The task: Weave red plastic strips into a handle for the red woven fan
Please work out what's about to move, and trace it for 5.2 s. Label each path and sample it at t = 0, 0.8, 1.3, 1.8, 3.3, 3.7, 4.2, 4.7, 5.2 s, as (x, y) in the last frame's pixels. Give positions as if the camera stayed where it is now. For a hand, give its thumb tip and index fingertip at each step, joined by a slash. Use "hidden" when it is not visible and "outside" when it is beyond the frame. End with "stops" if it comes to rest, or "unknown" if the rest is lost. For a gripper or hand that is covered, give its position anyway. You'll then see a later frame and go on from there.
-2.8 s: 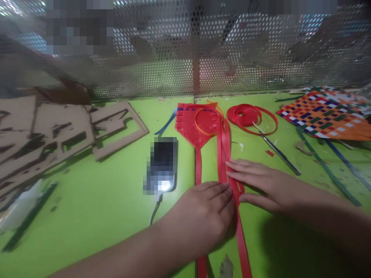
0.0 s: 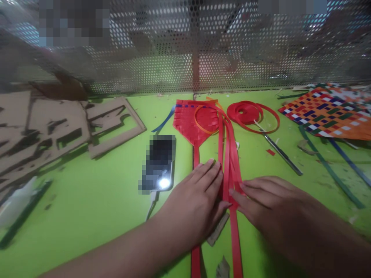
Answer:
left hand: (231, 207)/(226, 176) (232, 208)/(230, 187) (232, 209)/(230, 187) (233, 209)/(234, 190) (235, 208)/(233, 192) (236, 209)/(239, 183) (232, 209)/(238, 186) stops
right hand: (249, 208)/(232, 199) (250, 218)/(228, 201) (257, 213)/(228, 200) (249, 197)/(233, 191) (244, 193)/(233, 178) (244, 197)/(234, 177) (250, 209)/(233, 183) (248, 202)/(232, 181) (236, 193)/(233, 163)

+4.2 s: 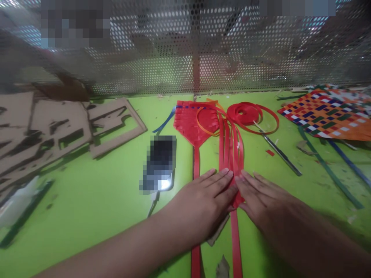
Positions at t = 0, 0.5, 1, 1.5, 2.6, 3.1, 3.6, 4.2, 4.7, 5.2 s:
bundle of red plastic strips with a long tail: (233, 171) (232, 169) (232, 171) (232, 171) (230, 167) (238, 172) (249, 176) (257, 187) stops
long curled red plastic strip: (274, 127) (274, 127) (274, 127) (274, 127) (274, 127) (274, 127) (274, 128) (267, 129) (278, 112) (241, 125)
left hand: (232, 209)/(238, 187) (234, 210)/(239, 186) (234, 210)/(237, 187) (235, 211)/(237, 188) (235, 204)/(233, 180) (232, 197)/(236, 176) (228, 195)/(234, 175) (230, 198)/(238, 185) (228, 194)/(236, 183) unknown
right hand: (250, 209)/(233, 184) (247, 203)/(232, 181) (236, 193)/(233, 164) (234, 194)/(230, 164) (232, 196)/(226, 163) (251, 166)/(242, 145) (272, 147)/(264, 133) (275, 140)/(270, 136) (290, 125)/(286, 123) (248, 134)/(234, 131)

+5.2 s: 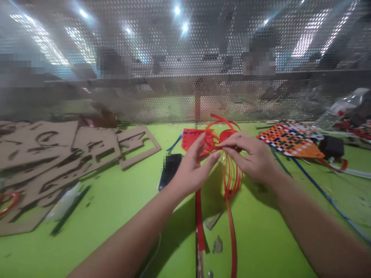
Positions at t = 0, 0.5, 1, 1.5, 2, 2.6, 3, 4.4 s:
long curled red plastic strip: (221, 144) (217, 155) (216, 151) (223, 143) (228, 144) (229, 140) (237, 137) (218, 133)
right hand: (227, 149)/(220, 148) (223, 161)/(217, 158) (228, 155)/(226, 152) (239, 145)/(237, 134) (250, 141)/(243, 134) (250, 139)/(245, 133) (259, 136)/(256, 131) (262, 135)/(258, 133)

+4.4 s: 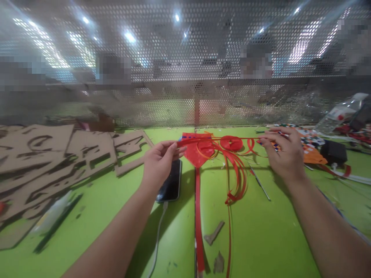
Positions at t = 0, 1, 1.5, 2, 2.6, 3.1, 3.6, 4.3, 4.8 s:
long curled red plastic strip: (218, 139) (219, 141) (220, 145) stops
left hand: (179, 143)/(177, 145) (180, 149)/(177, 150) (179, 148)/(178, 148) (176, 151)/(181, 148) (179, 155)/(177, 156) (173, 148)/(169, 150) (175, 149)/(173, 148) (175, 148)/(170, 150) (175, 150)/(174, 145)
right hand: (263, 140)/(259, 138) (261, 143)/(258, 141) (262, 142)/(261, 143) (261, 144)/(264, 146) (257, 147)/(261, 149) (257, 146)/(260, 149) (256, 146)/(255, 144) (256, 146)/(255, 148) (258, 144)/(258, 147)

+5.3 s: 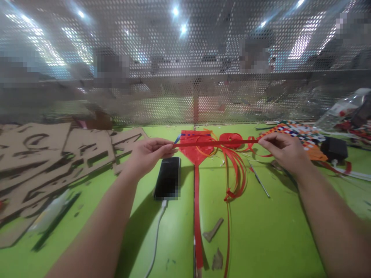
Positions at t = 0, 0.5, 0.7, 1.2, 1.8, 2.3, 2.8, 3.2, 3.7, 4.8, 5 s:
left hand: (173, 146)/(173, 144) (171, 147)/(174, 147) (172, 147)/(173, 148) (176, 150)/(179, 147) (181, 160)/(178, 160) (179, 158)/(180, 158) (176, 155)/(179, 154) (178, 156)/(177, 151) (177, 154)/(175, 153) (179, 156)/(174, 159) (177, 156)/(175, 156)

